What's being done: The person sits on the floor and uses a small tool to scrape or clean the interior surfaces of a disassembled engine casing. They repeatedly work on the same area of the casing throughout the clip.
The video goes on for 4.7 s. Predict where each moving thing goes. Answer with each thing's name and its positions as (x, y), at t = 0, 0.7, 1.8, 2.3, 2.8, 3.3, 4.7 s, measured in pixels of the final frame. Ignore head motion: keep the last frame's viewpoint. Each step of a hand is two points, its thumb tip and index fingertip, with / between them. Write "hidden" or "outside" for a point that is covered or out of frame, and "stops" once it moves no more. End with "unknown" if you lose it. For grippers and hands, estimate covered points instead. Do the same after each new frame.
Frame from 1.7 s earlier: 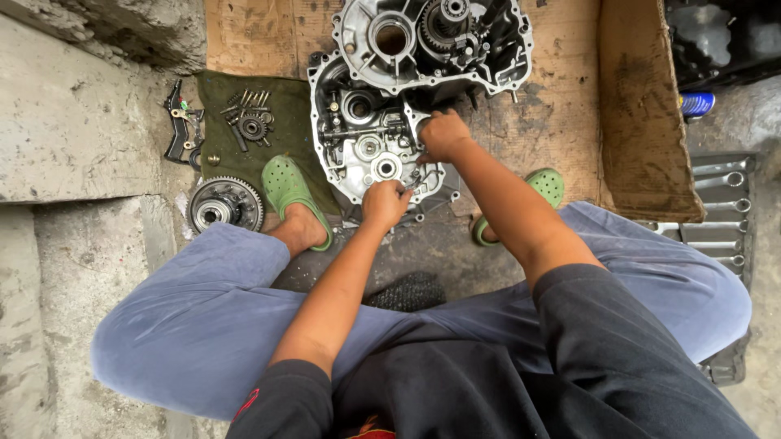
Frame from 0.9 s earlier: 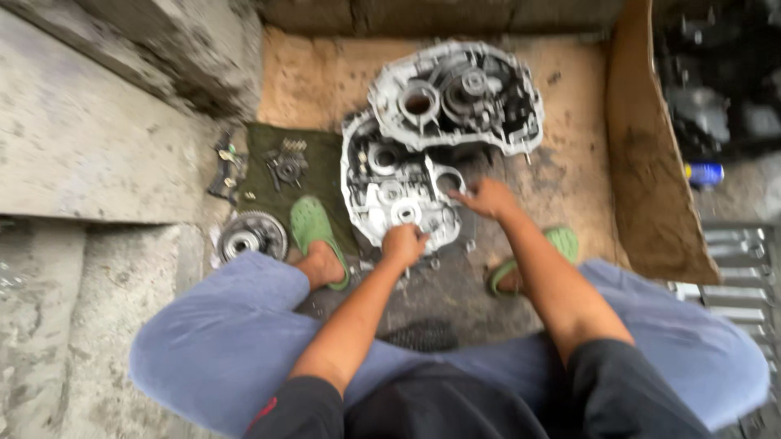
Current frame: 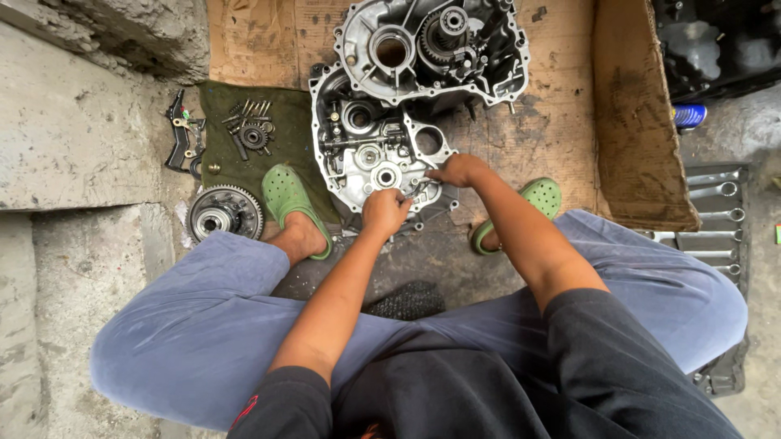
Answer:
small silver wrench: (422, 182) (423, 183) (427, 182) (423, 185) (425, 185) (439, 189) (434, 178)
left hand: (412, 202)/(403, 202) (416, 205)/(407, 205) (421, 209)/(411, 210) (426, 209)/(417, 210) stops
right hand: (424, 175)/(446, 179) (426, 183)/(442, 166) (429, 180)/(450, 165) (428, 187)/(433, 161) (430, 188)/(438, 163) (439, 184)/(460, 186) (441, 172)/(463, 168)

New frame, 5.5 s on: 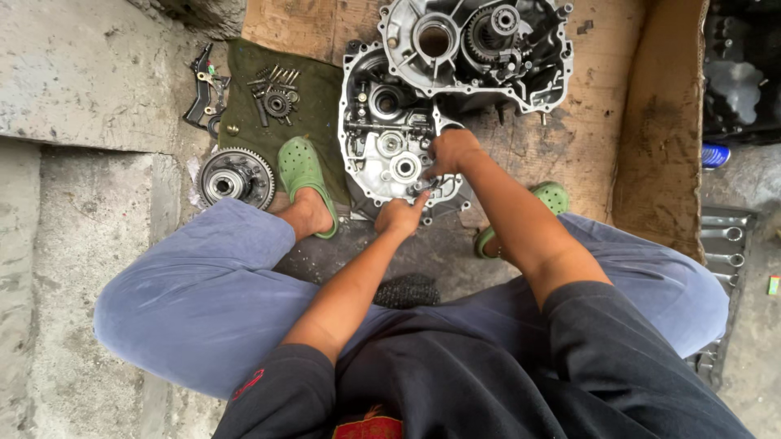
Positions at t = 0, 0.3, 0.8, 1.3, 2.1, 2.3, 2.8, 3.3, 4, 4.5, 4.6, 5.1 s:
small silver wrench: (423, 176) (426, 178) (431, 182) (436, 186) (438, 188) (439, 188) (442, 182) (443, 184) (446, 186) (446, 188) (443, 193) (467, 153)
left hand: (428, 192)/(410, 221) (427, 191)/(411, 223) (427, 210)/(410, 233) (442, 198)/(429, 220) (444, 202)/(428, 218) (443, 200)/(429, 217) (446, 203)/(429, 219) (445, 205)/(425, 216) (446, 207)/(426, 217) (446, 206)/(425, 215) (446, 206)/(424, 216) (443, 203)/(423, 200)
right hand: (427, 180)/(437, 163) (422, 180)/(428, 149) (428, 187)/(447, 171) (436, 184)/(451, 169) (431, 185)/(431, 163) (438, 191)/(458, 169) (443, 190)/(445, 174) (438, 185)/(442, 166) (448, 191)/(451, 175) (444, 190)/(461, 162) (447, 194)/(476, 179) (458, 162)/(464, 152)

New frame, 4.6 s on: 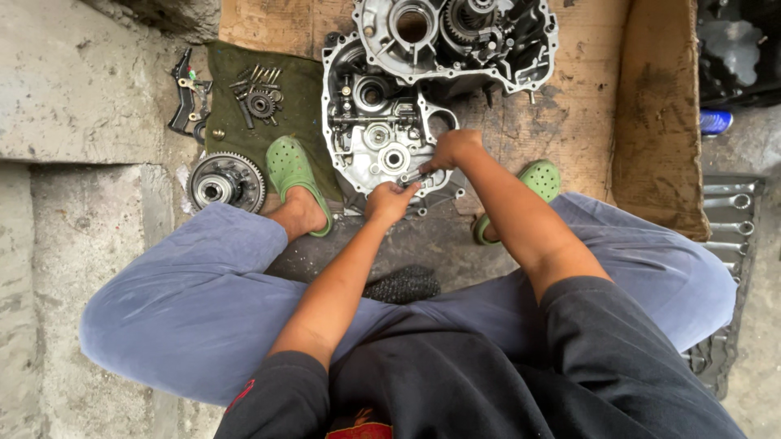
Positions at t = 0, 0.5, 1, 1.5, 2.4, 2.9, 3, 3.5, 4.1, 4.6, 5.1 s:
small silver wrench: (417, 173) (436, 129) (466, 138) (483, 149) (465, 161) (450, 172) (449, 170) (447, 171) (452, 172) (451, 168) (450, 164)
left hand: (420, 186)/(400, 198) (416, 183)/(396, 182) (412, 182)/(401, 176) (429, 178)/(418, 173) (445, 180)/(432, 179) (445, 205)/(439, 210) (445, 200)/(438, 206) (448, 193)/(438, 199) (452, 191)/(439, 199) stops
right hand: (420, 174)/(450, 156) (426, 139)/(434, 130) (461, 139)/(470, 139) (478, 151)/(486, 145) (459, 159)/(471, 152) (446, 181)/(456, 159) (444, 179)/(454, 157) (442, 179)/(457, 154) (448, 177)/(453, 159) (449, 176)/(456, 152) (447, 168)/(450, 149)

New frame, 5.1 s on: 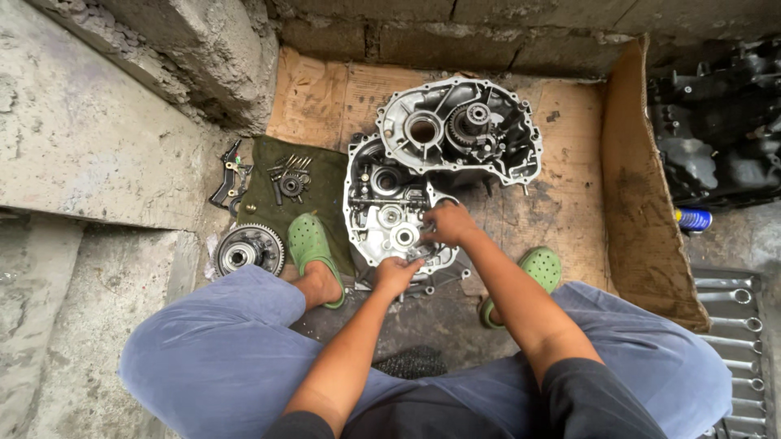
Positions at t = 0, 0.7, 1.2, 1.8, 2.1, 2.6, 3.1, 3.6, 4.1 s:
left hand: (426, 259)/(411, 273) (426, 262)/(409, 271) (425, 263)/(408, 270) (430, 256)/(414, 269) (414, 214)/(403, 232) (431, 258)/(413, 271) (436, 262)/(420, 271) stops
right hand: (423, 240)/(426, 224) (424, 247)/(429, 236) (434, 246)/(439, 237) (431, 246)/(433, 239) (436, 245)/(437, 238) (437, 237)/(438, 224) (440, 241)/(440, 230) (428, 248)/(425, 236) (433, 243)/(444, 236)

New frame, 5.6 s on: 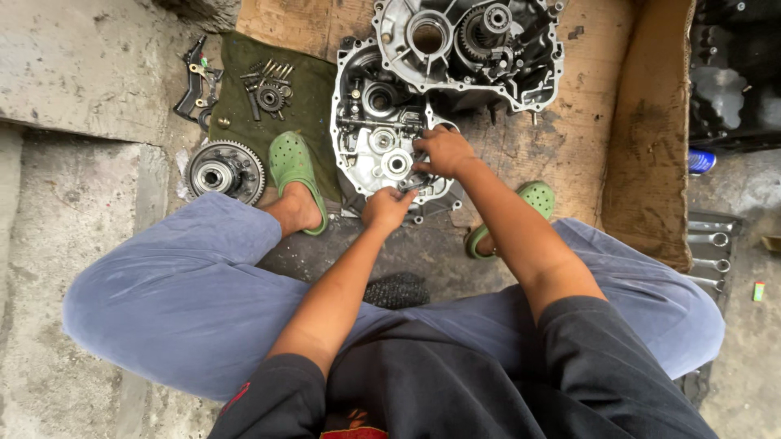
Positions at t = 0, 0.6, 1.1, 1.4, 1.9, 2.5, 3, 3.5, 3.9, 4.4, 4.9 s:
right hand: (415, 171)/(417, 151) (424, 177)/(428, 171) (422, 168)/(421, 159) (418, 165)/(417, 162) (422, 166)/(428, 162) (421, 170)/(421, 161) (424, 176)/(435, 173) (425, 175)/(431, 165) (417, 184)/(427, 165) (419, 171)/(424, 162) (405, 154)/(404, 153)

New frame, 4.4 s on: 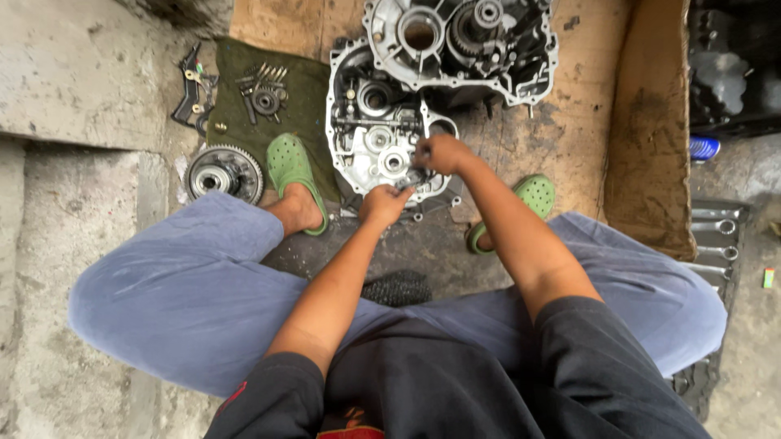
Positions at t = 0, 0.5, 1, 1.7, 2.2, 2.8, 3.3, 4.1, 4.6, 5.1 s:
small silver wrench: (415, 161) (405, 159) (413, 170) (404, 169) (416, 163) (400, 165) (419, 168) (403, 171) (402, 173) (422, 177)
right hand: (411, 164)/(417, 155) (395, 146)/(394, 146) (411, 179)/(423, 167) (406, 182)/(414, 159) (413, 172)/(421, 151) (408, 177)/(402, 153) (413, 174)/(431, 160) (406, 177)/(393, 152) (405, 178)/(390, 152) (417, 174)/(439, 170)

